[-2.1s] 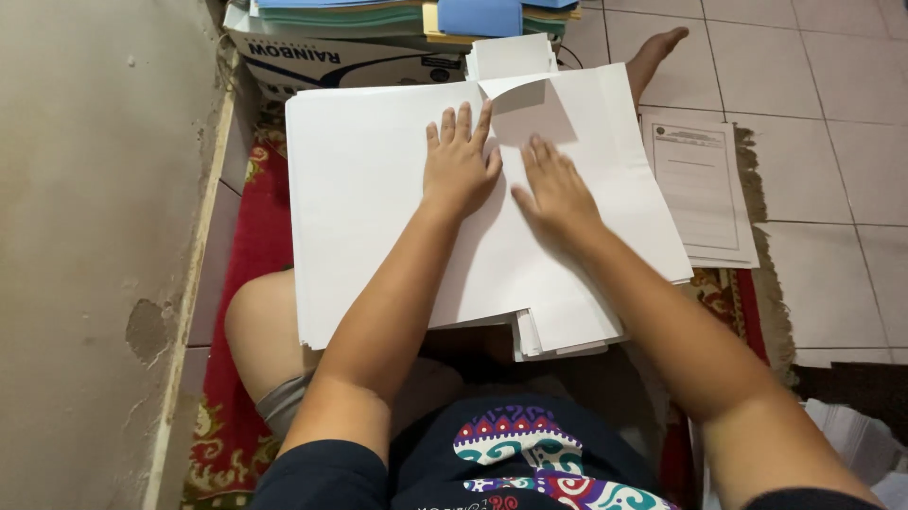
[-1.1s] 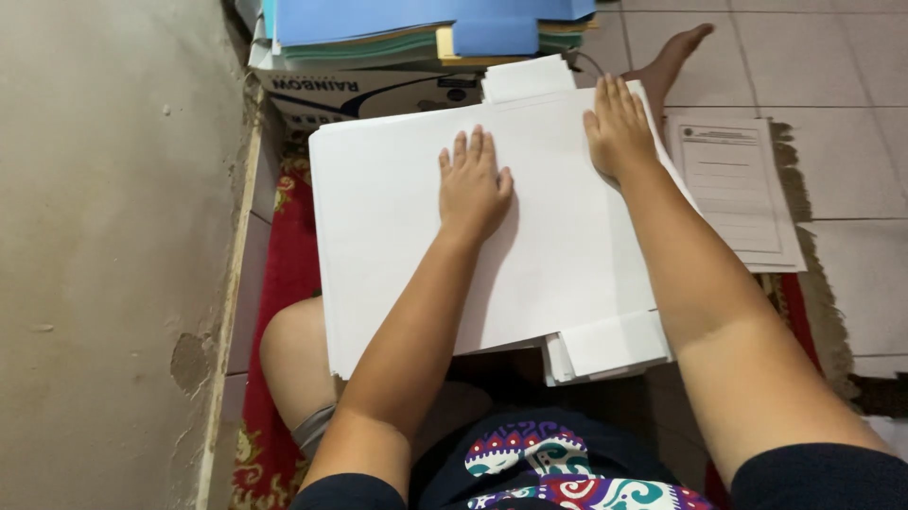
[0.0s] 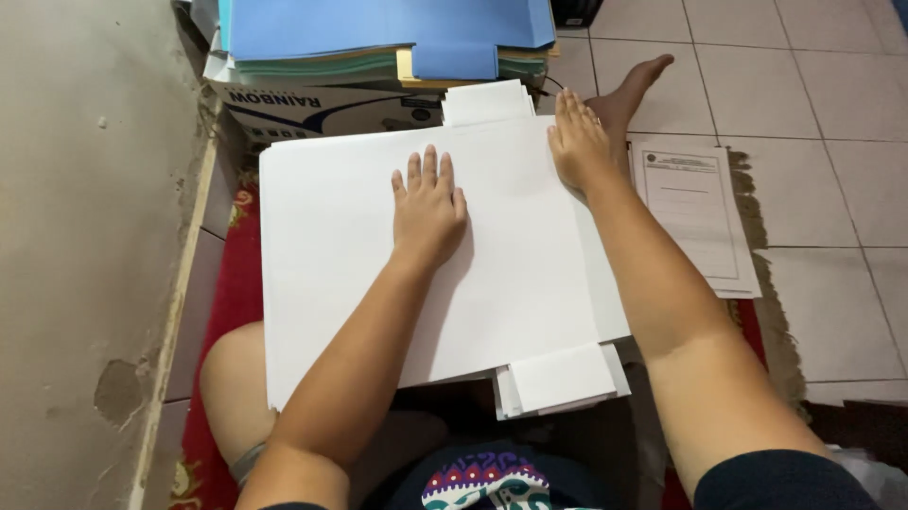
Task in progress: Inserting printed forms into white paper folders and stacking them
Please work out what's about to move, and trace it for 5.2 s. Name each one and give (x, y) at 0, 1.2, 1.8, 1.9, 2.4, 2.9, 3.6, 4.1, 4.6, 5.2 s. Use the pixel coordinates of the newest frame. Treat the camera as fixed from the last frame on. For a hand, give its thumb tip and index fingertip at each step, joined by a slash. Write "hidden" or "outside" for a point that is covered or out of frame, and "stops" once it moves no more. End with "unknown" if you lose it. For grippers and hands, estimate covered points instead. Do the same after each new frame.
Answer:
white paper folder: (443, 248) (464, 260) (464, 264) (462, 261) (463, 245) (497, 232) (490, 234) (489, 229) (487, 230) (415, 278)
printed form sheet: (692, 220) (692, 220) (692, 220) (692, 220) (692, 220) (692, 220) (693, 208) (694, 211) (681, 207) (559, 215)
left hand: (458, 193)/(447, 158) (457, 190)/(446, 155) (459, 187)/(445, 153) (454, 174)/(442, 139) (479, 169)/(449, 130) (492, 176)/(472, 139) (483, 177)/(466, 139) (484, 175)/(467, 138) (480, 171)/(466, 135) (516, 211)/(519, 209)
right hand: (548, 128)/(558, 97) (585, 191)/(600, 159) (584, 192)/(600, 161) (585, 192)/(600, 161) (586, 195)/(604, 161) (578, 244)/(603, 208) (645, 247)/(672, 232) (646, 245)/(666, 238) (711, 217)/(708, 210) (530, 331)/(532, 323)

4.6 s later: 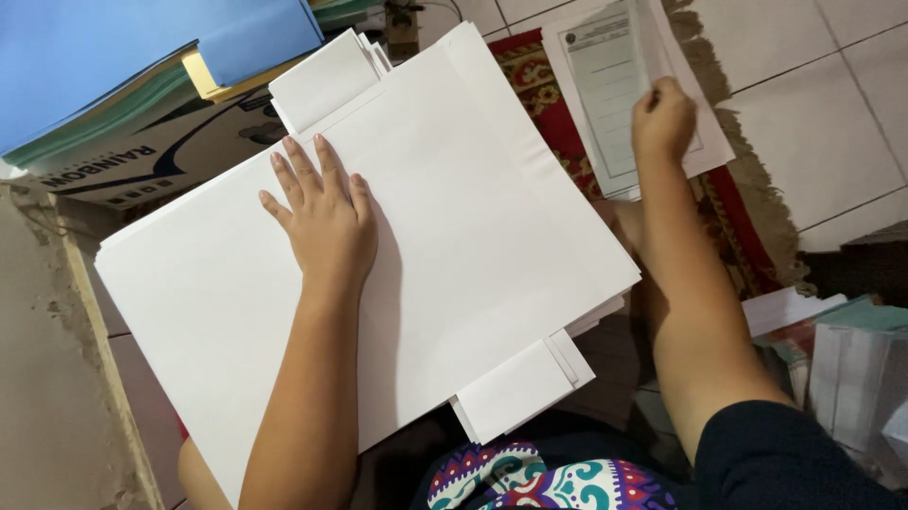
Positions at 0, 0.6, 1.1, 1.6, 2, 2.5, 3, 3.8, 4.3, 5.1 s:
white paper folder: (375, 266) (280, 409) (280, 409) (331, 334) (330, 337) (343, 321) (337, 317) hidden hidden hidden
printed form sheet: (617, 96) (443, 221) (396, 222) (447, 239) (448, 240) (451, 238) (437, 249) hidden hidden hidden
white paper folder: hidden hidden hidden hidden hidden hidden hidden (365, 295) (376, 278) (375, 279)
left hand: (351, 178)/(317, 138) (401, 225)/(411, 211) (295, 258)/(274, 200) (344, 265)/(310, 214) (364, 290)/(325, 224) (367, 297)/(323, 224) (372, 290)/(326, 219) outside (332, 201)/(301, 166) (336, 207)/(308, 170)
right hand: (654, 96)/(649, 89) (460, 369)/(464, 353) (533, 271)/(522, 211) (535, 272)/(514, 208) (536, 273)/(518, 207) (558, 252)/(555, 216) (539, 253)/(506, 225) (392, 372)/(370, 306) (395, 369)/(374, 300) (522, 275)/(534, 212)

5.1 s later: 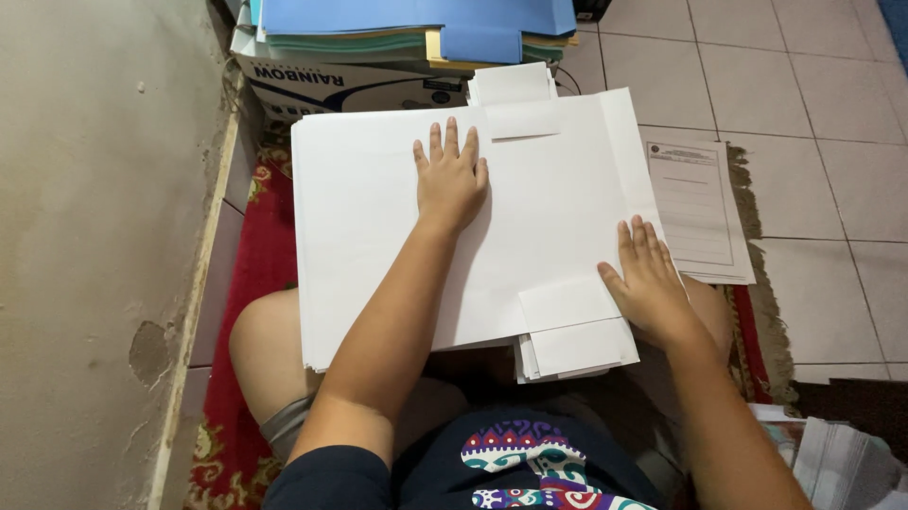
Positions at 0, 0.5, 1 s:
right hand: (600, 265)/(621, 227) (573, 128)/(586, 95) (596, 197)/(601, 157)

